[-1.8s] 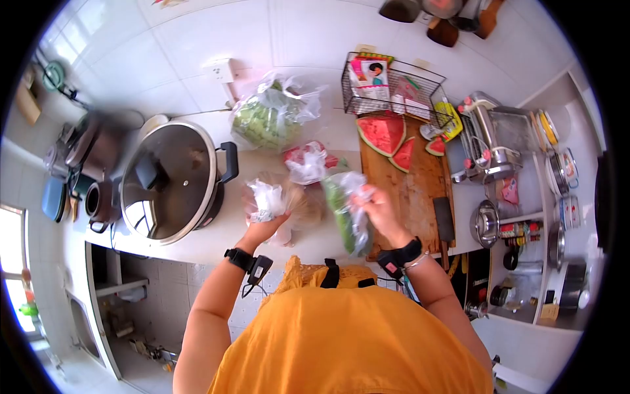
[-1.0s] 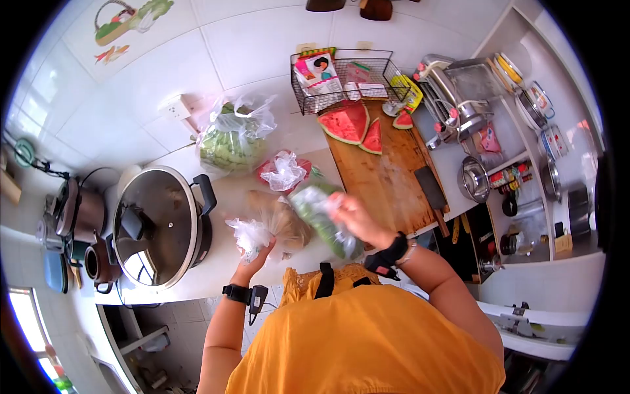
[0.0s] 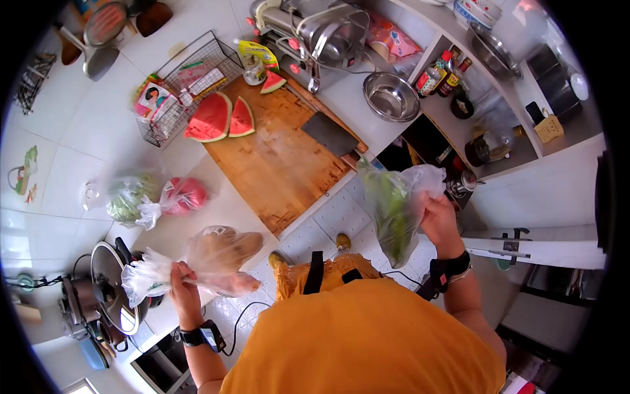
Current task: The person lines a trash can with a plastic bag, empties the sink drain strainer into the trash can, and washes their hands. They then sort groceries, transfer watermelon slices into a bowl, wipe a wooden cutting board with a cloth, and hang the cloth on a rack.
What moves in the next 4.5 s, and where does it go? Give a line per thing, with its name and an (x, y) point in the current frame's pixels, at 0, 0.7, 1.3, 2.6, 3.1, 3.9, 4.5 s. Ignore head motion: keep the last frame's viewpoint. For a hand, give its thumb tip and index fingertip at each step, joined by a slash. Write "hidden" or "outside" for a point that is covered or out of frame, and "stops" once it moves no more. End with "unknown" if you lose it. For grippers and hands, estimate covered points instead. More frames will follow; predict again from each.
bag of green peppers: (394, 209) (406, 230) (392, 226) hidden (344, 194) stops
bag of potatoes: (220, 250) (353, 243) (364, 224) hidden hidden hidden hidden
bag of raw meat: (224, 282) (318, 245) (350, 233) (280, 288) (228, 327) (187, 361) (189, 357)
bag of tomatoes: (180, 196) (180, 196) (180, 196) (180, 196) (180, 196) (180, 196) (169, 202)
left hand: (174, 262)/(183, 270) (349, 268)/(349, 271) (371, 261)/(369, 256) (270, 292)/(273, 292) (177, 341)/(199, 337) (132, 383)/(147, 371) (172, 383)/(181, 375)
right hand: (424, 193)/(416, 183) (413, 227)/(410, 216) (376, 261)/(373, 249) (369, 215)/(366, 215) (273, 311)/(243, 291) (224, 335)/(204, 313) (152, 213)/(148, 201)

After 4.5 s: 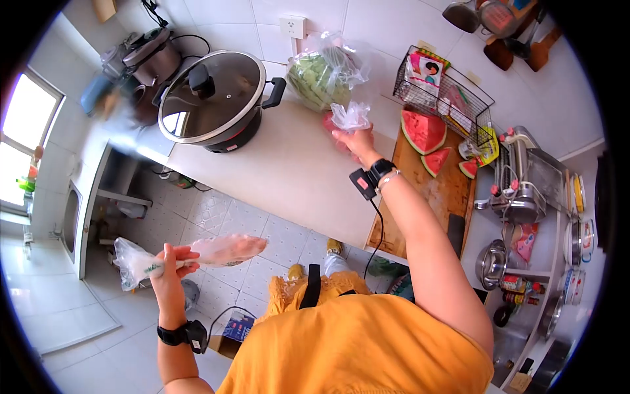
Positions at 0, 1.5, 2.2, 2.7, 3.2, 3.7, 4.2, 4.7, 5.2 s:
bag of raw meat: (224, 250) (254, 269) (253, 284) (257, 284) (272, 280) (240, 263) (162, 278) (103, 242) (70, 221)
bag of tomatoes: (345, 128) (458, 325) (466, 304) (471, 308) (471, 309) (468, 315) stops
left hand: (167, 245)/(185, 249) (224, 256)/(229, 265) (218, 274)/(227, 281) (226, 273)/(232, 278) (230, 261)/(238, 268) (182, 240)/(198, 246) (124, 270)/(133, 271) (78, 250)/(86, 252) (55, 231)/(61, 232)
right hand: (339, 120)/(348, 109) (490, 344)/(480, 342) (485, 312)/(487, 315) (480, 317)/(479, 324) (456, 307)/(457, 308) (412, 285)/(415, 278) (263, 235)/(261, 230) (157, 187)/(157, 186) (100, 160)/(101, 159)

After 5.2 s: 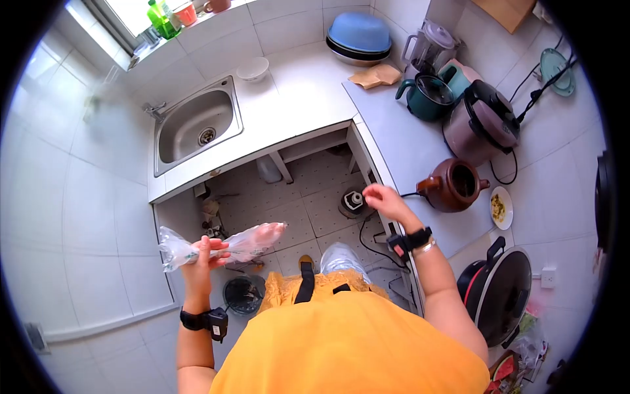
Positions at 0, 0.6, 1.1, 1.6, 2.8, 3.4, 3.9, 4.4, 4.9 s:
bag of raw meat: (252, 241) (225, 142) (220, 106) (248, 80) (278, 141) stops
blue plastic bowl: (359, 33) (356, 31) (359, 29) (363, 20) (443, 378) (458, 385) (463, 377) stops
left hand: (203, 237)/(215, 242) (172, 159)/(183, 169) (169, 116)/(180, 126) (217, 79)/(225, 87) (328, 238)/(330, 234) (453, 375)/(452, 364) (463, 364)/(469, 353) (501, 386)/(501, 377) (511, 357)/(504, 357)
right hand: (366, 189)/(365, 186) (349, 48)/(350, 47) (354, 36)/(354, 37) (367, 24)/(376, 34) outside outside outside (508, 378)/(510, 376) (507, 376)/(506, 374)

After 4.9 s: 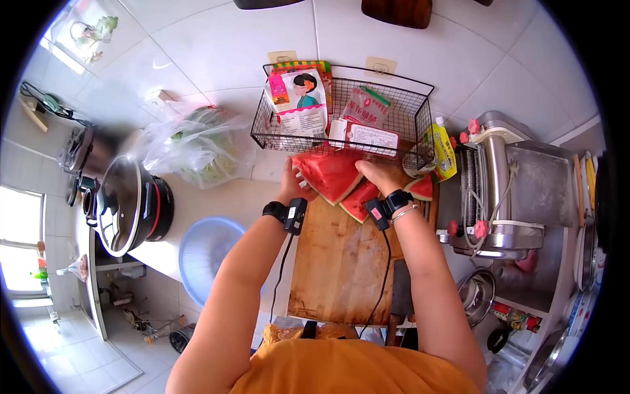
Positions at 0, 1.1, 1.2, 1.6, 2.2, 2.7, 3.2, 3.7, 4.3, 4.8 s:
large watermelon wedge: (330, 173) (218, 274) (222, 272) (229, 272) stops
medium watermelon slice: (358, 202) (358, 202) (358, 202) (358, 202) (361, 199) (347, 211) (267, 254) (202, 243) (213, 244) (204, 248)
left hand: (289, 154)/(305, 162) (180, 265)/(206, 265) (187, 264)/(212, 267) (188, 265)/(213, 270) (170, 277)/(184, 269) (207, 253)/(228, 251) (204, 253)/(235, 248) (168, 250)/(184, 238) (186, 244)/(193, 240) (173, 270)/(179, 261)
right hand: (363, 160)/(367, 159) (230, 275)/(231, 251) (233, 271)/(238, 244) (245, 270)/(252, 243) (380, 170)/(375, 170) (376, 194)/(365, 191) (288, 235)/(275, 227) (211, 231)/(204, 225) (225, 239)/(225, 230) (419, 203)/(425, 200)

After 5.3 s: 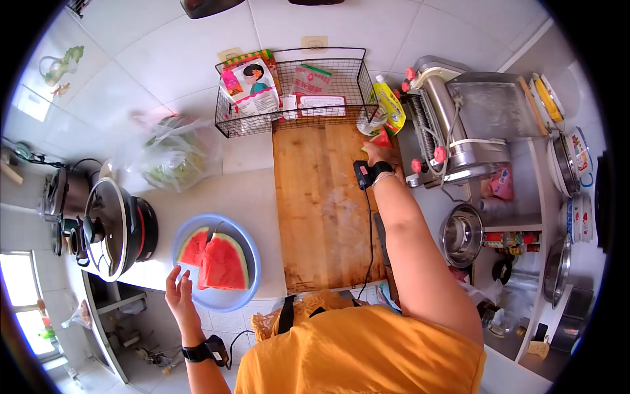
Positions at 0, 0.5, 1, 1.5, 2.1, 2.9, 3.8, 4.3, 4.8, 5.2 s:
blue plastic bowl: (217, 262) (217, 262) (217, 262) (217, 262) (220, 260) (216, 262) (209, 270) (220, 288) stops
small watermelon slice: (379, 141) (354, 183) (241, 241) stops
cleaver with wooden handle: (381, 239) (381, 239) (381, 239) (381, 239) (381, 239) (397, 233) (423, 215) (427, 219) stops
left hand: (184, 277)/(179, 266) (179, 293)/(174, 284) (172, 303)/(170, 294) (179, 302)/(174, 293) (199, 297)/(203, 290) (198, 291)/(207, 291) (209, 298)/(209, 293) (185, 350)/(188, 347) outside outside
right hand: (370, 144)/(394, 153) (345, 203)/(345, 193) (227, 259)/(226, 235) (232, 269)/(222, 245) (366, 277)/(368, 269) (395, 283)/(404, 279) (401, 255)/(405, 251) (258, 327)/(251, 322) (145, 352)/(143, 349) (100, 353)/(99, 353)

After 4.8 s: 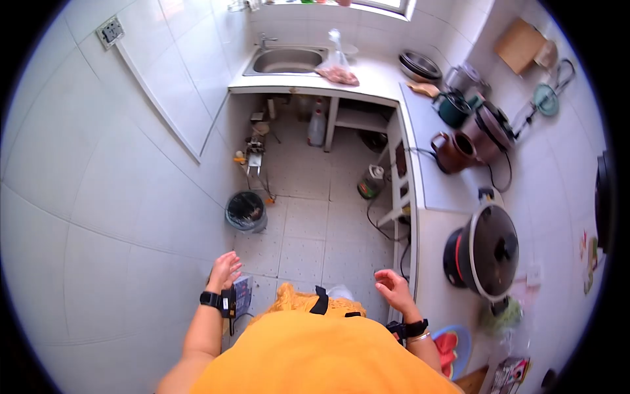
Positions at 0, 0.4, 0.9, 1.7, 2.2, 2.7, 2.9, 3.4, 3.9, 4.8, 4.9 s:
pale dishcloth: hidden (256, 0) (256, 0) (291, 59) (386, 212) outside outside outside outside outside outside
left hand: (232, 256)/(234, 253) (213, 210)/(214, 210) (211, 222)/(210, 228) (280, 86)/(266, 76) (380, 208)/(384, 213) (411, 389)/(411, 387) (411, 386)/(405, 382) outside outside outside outside
right hand: (378, 279)/(378, 270) (316, 103)/(312, 97) (255, 21)/(256, 15) (296, 60)/(294, 60) (383, 218)/(409, 199) outside outside outside outside (478, 383)/(482, 385) (479, 380)/(486, 377)

